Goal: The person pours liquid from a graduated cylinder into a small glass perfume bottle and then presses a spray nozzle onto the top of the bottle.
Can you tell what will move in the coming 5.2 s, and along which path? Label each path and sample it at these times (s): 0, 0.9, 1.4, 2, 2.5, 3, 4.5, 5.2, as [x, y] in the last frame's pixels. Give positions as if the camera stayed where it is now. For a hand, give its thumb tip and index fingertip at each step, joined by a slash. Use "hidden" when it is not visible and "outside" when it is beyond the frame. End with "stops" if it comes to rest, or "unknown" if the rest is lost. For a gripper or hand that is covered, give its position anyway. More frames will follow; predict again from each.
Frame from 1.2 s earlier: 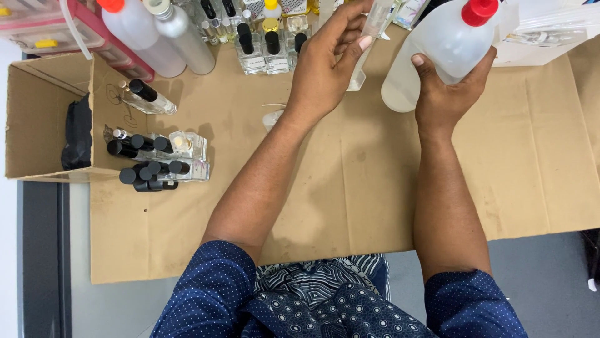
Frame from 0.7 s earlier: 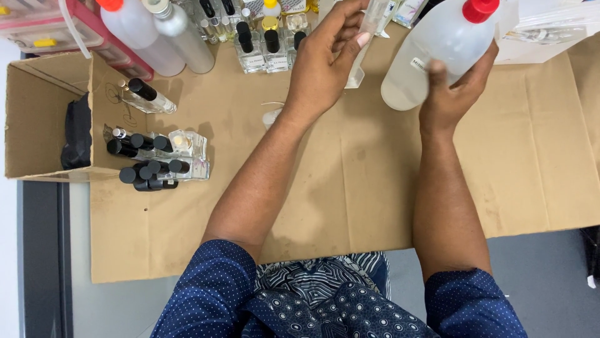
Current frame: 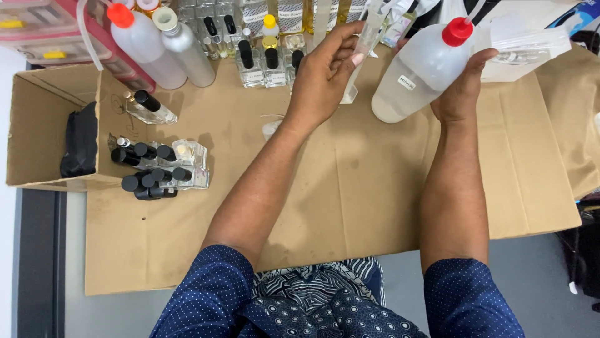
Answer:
clear graduated cylinder: [366, 45] [364, 46] [366, 47] [366, 48] [366, 48] [363, 47] [363, 47] [366, 68]
left hand: [357, 56]/[364, 25] [355, 58]/[365, 27] [357, 59]/[369, 28] [361, 57]/[369, 27] [358, 57]/[369, 26] [355, 57]/[364, 27] [358, 61]/[365, 31] [360, 82]/[368, 48]
right hand: [496, 54]/[418, 30] [493, 53]/[466, 22] [480, 74]/[450, 30] [439, 78]/[461, 29] [438, 85]/[464, 21] [431, 83]/[451, 32] [420, 102]/[465, 75] [356, 83]/[381, 49]

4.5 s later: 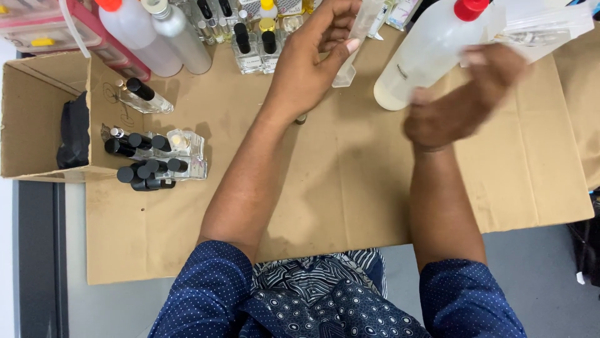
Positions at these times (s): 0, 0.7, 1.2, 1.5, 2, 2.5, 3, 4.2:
clear graduated cylinder: [361, 28] [364, 51] [357, 69] [342, 78] [369, 47] [358, 50] [360, 62] [346, 61]
small frosted glass perfume bottle: hidden hidden [270, 119] [266, 115] [233, 88] [238, 84] [244, 99] [250, 97]
left hand: [355, 44]/[363, 10] [357, 67]/[365, 29] [280, 124]/[268, 91] [275, 119]/[267, 106] [267, 86]/[247, 61] [277, 87]/[267, 49] [286, 100]/[278, 61] [283, 98]/[276, 38]
right hand: [421, 88]/[470, 57] [354, 69]/[381, 30] [348, 77]/[372, 45] [333, 90]/[352, 61] [357, 54]/[388, 25] [352, 66]/[357, 24] [356, 64]/[351, 31] [355, 67]/[331, 34]

